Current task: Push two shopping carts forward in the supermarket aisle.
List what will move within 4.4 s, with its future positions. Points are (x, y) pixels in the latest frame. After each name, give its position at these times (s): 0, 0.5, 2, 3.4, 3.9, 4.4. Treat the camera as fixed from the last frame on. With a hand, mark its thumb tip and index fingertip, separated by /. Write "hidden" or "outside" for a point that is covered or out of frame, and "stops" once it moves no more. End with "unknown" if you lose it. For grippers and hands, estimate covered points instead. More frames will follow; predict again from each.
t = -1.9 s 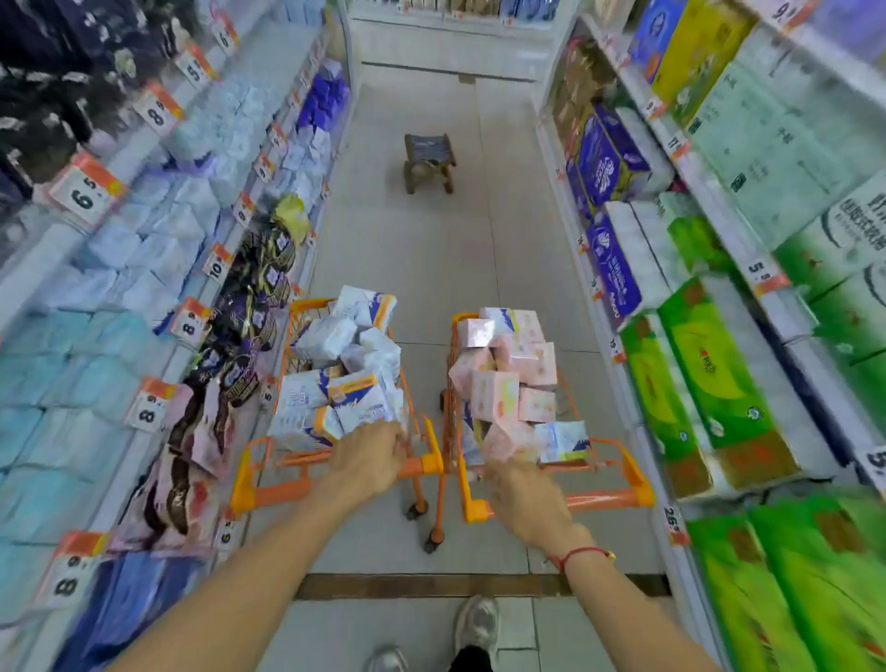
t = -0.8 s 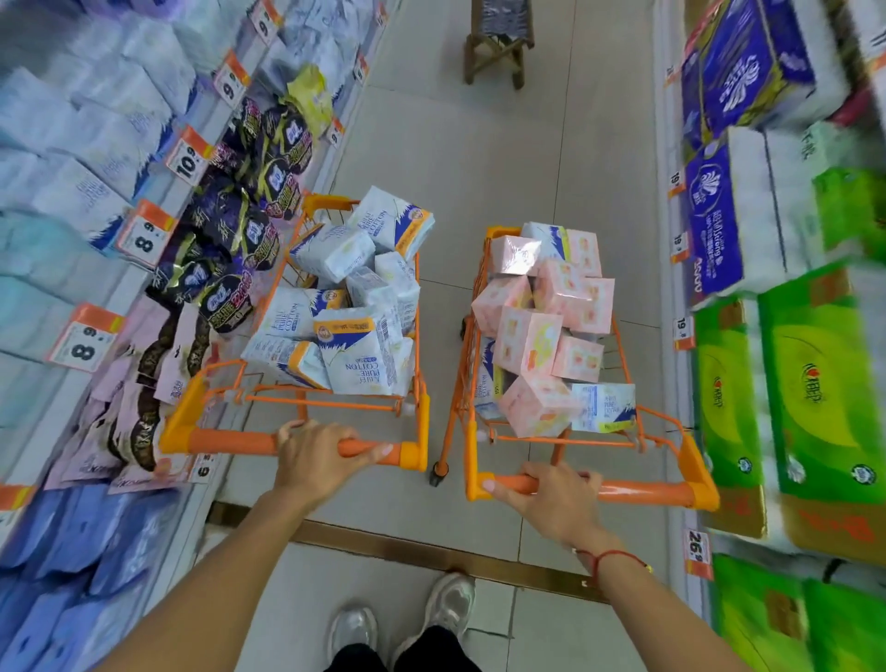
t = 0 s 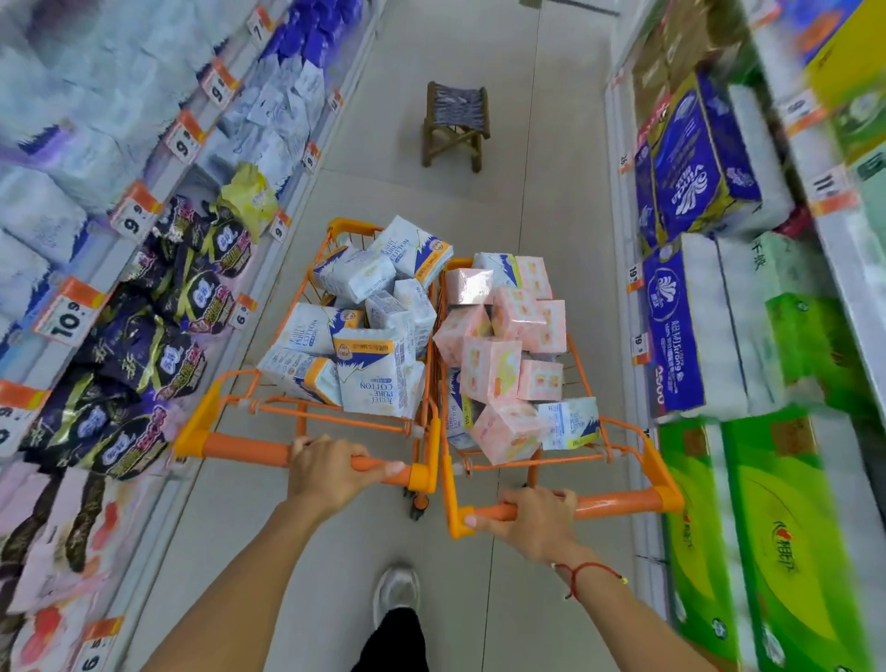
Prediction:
orange shopping cart with white and blue packs: (339, 371) (375, 288) (355, 155) (358, 169) stops
orange shopping cart with pink boxes: (523, 405) (545, 268) (541, 108) (611, 114) (595, 55) outside
pink packaging box: (469, 285) (496, 171) (494, 30) (594, 36) outside outside
white and blue cotton pad pack: (496, 269) (519, 155) (511, 18) (616, 29) outside outside
left hand: (407, 461)/(367, 472) (463, 289)/(425, 308) (473, 80)/(444, 104) (626, 87)/(596, 121) (599, 33)/(576, 63) outside
right hand: (467, 520)/(508, 528) (510, 316)/(539, 337) (536, 94)/(538, 123) (641, 116)/(647, 136) (620, 46)/(630, 68) outside

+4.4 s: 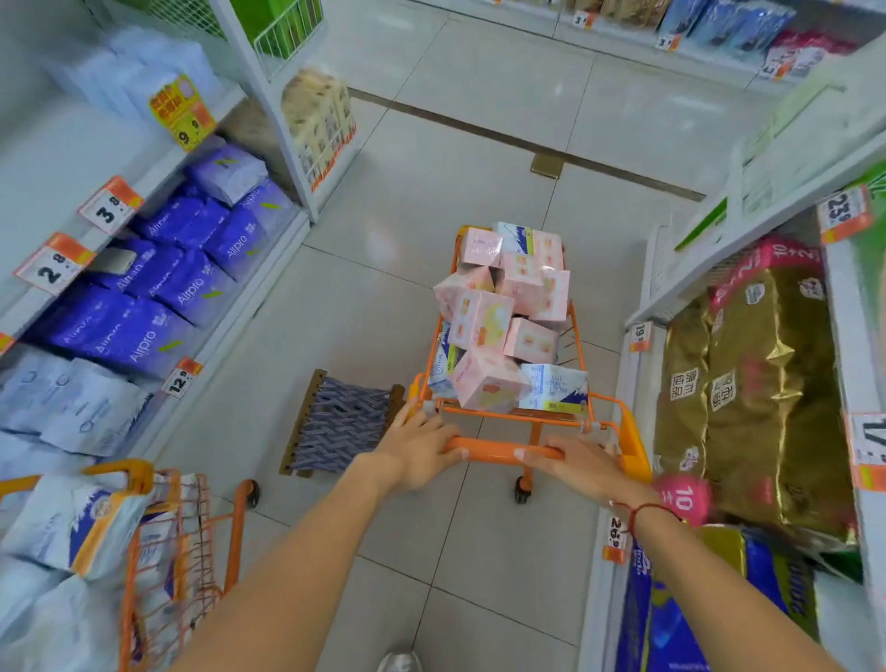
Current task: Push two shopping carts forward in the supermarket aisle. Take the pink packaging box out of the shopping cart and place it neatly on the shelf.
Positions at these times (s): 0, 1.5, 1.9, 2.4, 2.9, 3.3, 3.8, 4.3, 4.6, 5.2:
orange shopping cart with pink boxes: (509, 360) (396, 174) (384, 157) (355, 152) stops
pink packaging box: (482, 248) (295, 140) (284, 168) (262, 175) (259, 159) (259, 159) (259, 159) (259, 159) (254, 158) (143, 141)
white and blue cotton pad pack: (514, 238) (302, 113) (272, 141) (242, 149) (236, 132) stops
left hand: (463, 441)/(454, 438) (453, 176)/(448, 192) (470, 129)/(468, 146) (447, 98)/(441, 119) (391, 112)/(388, 123) (257, 180)/(261, 187) (156, 145)/(172, 151) (209, 152)/(215, 150) (225, 158)/(231, 156) (118, 109)/(134, 133)
right hand: (519, 444)/(541, 469) (465, 150)/(479, 152) (467, 97)/(467, 108) (437, 82)/(424, 83) (402, 71)/(402, 81) (316, 128)/(321, 136) (248, 117)/(236, 112) (264, 163)/(261, 144) (254, 153)/(253, 136) (173, 140)/(128, 101)

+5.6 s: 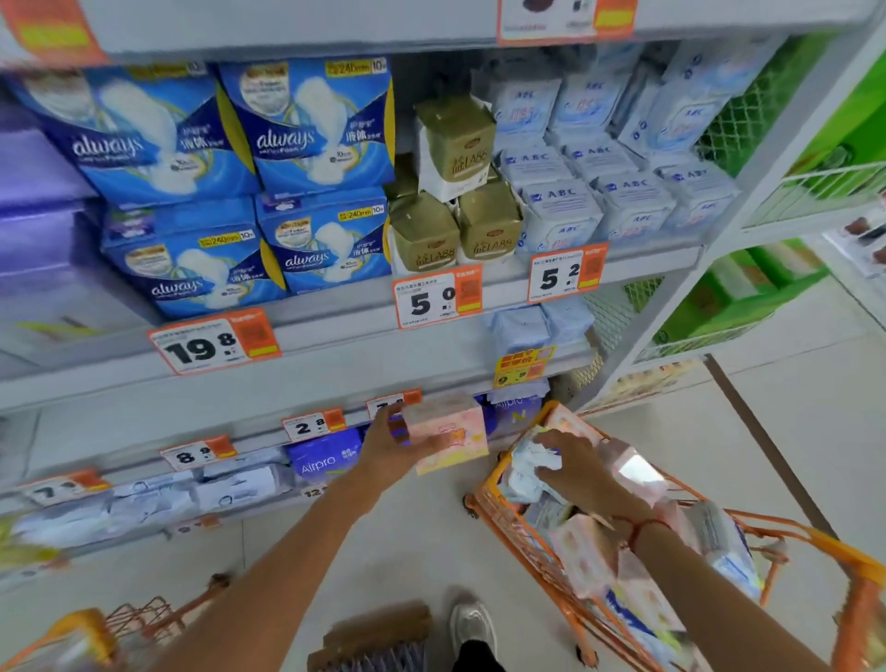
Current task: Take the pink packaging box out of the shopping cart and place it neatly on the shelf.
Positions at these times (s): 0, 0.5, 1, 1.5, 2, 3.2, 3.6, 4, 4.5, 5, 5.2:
pink packaging box: (446, 434) (480, 426) (443, 351) (333, 338) (328, 369) (399, 326) (399, 312) (385, 286) (381, 283) (382, 284) (380, 295)
pink packaging box: (616, 478) (607, 489) (501, 423) (408, 389) (416, 381) (398, 301) (389, 295) (374, 270) (371, 265) (369, 267) (368, 281)
white and blue cotton pad pack: (533, 464) (551, 467) (551, 467) hidden hidden hidden hidden hidden hidden hidden hidden
left hand: (452, 441)/(426, 412) (481, 436)/(465, 412) (450, 366)/(422, 334) (334, 347)/(304, 318) (326, 375)/(318, 348) (388, 335)/(389, 308) (388, 329)/(389, 293) (370, 297)/(375, 276) (366, 295)/(369, 268) (372, 300)/(350, 267) (370, 308)/(357, 272)
right hand: (534, 466)/(534, 434) (597, 500)/(606, 451) (487, 418)/(507, 382) (398, 382)/(401, 378) (400, 383)/(427, 362) (427, 272)/(434, 270) (406, 321)/(392, 299) (398, 296)/(383, 276) (394, 292)/(386, 270) (381, 298)/(397, 261) (388, 308)/(402, 274)

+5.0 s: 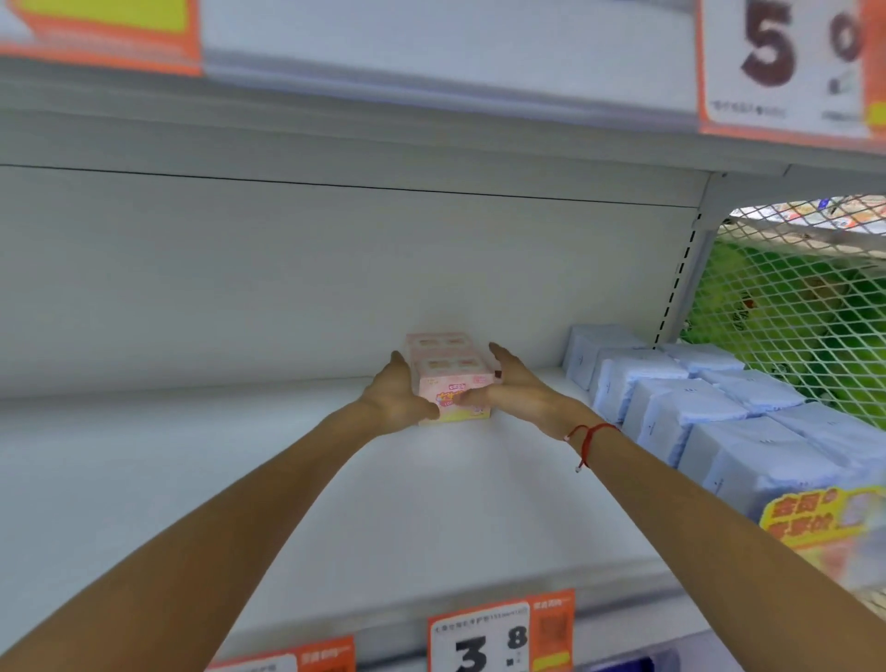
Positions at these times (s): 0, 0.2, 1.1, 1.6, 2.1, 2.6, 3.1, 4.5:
pink packaging box: hidden hidden hidden outside outside outside hidden (460, 426)
pink packaging box: hidden hidden hidden hidden outside outside outside (353, 441)
left hand: (440, 407)/(405, 359) (442, 403)/(422, 345) outside outside outside outside outside (355, 475)/(339, 401)
right hand: (456, 402)/(480, 353) (479, 400)/(498, 354) outside outside outside outside outside (460, 446)/(449, 396)

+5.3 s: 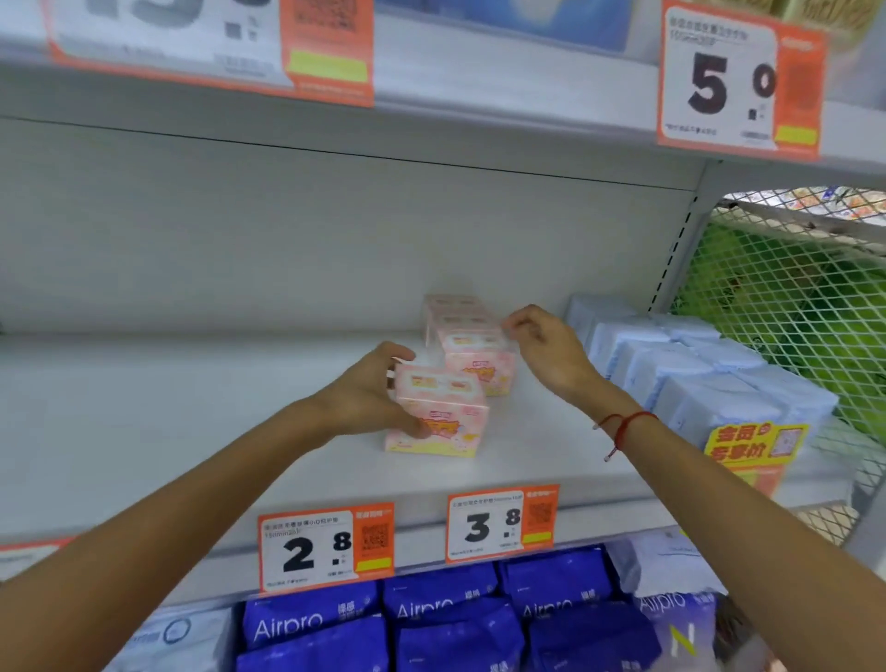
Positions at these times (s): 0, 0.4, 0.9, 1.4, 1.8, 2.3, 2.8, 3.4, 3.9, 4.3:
pink packaging box: (438, 412) (486, 411) (487, 397) (485, 392) (489, 391) (484, 376) stops
pink packaging box: hidden hidden hidden hidden hidden hidden hidden outside (717, 498) (501, 397)
pink packaging box: hidden hidden hidden hidden hidden hidden hidden hidden outside (798, 523)
left hand: (422, 431)/(416, 361) (482, 394)/(477, 383) (487, 377)/(474, 369) (490, 368)/(477, 368) (485, 369)/(483, 344) (823, 626)/(882, 627) outside unknown
right hand: (515, 332)/(501, 322) (502, 378)/(518, 369) (507, 369)/(517, 363) (508, 352)/(518, 364) (558, 345)/(547, 350) outside/(860, 632) unknown

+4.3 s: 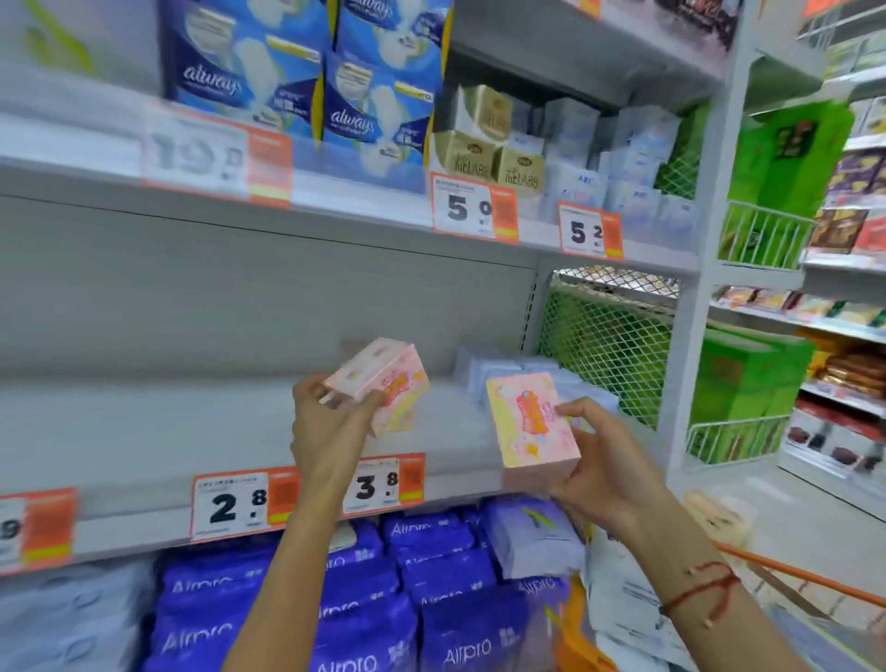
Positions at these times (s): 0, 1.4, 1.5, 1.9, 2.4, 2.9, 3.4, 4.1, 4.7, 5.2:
pink packaging box: (379, 384) (394, 425) (394, 425) (394, 425) (394, 425) (394, 425) (394, 425) (394, 425) (394, 425) hidden
pink packaging box: (533, 430) (471, 384) (470, 372) (426, 375) (414, 366) stops
left hand: (393, 391)/(337, 374) (386, 375)/(363, 352) (361, 349)/(360, 333) (367, 348)/(373, 338) (358, 352)/(353, 361) (356, 350)/(354, 352) (372, 327)/(377, 318) (643, 478)/(655, 470) (765, 585)/(770, 578) (862, 555)/(814, 531)
right hand: (543, 412)/(520, 415) (466, 375)/(471, 344) (461, 362)/(468, 334) (423, 374)/(421, 349) (414, 359)/(404, 343) (406, 356)/(407, 346) (427, 361)/(419, 347) (703, 543)/(683, 534) outside outside/(871, 543)

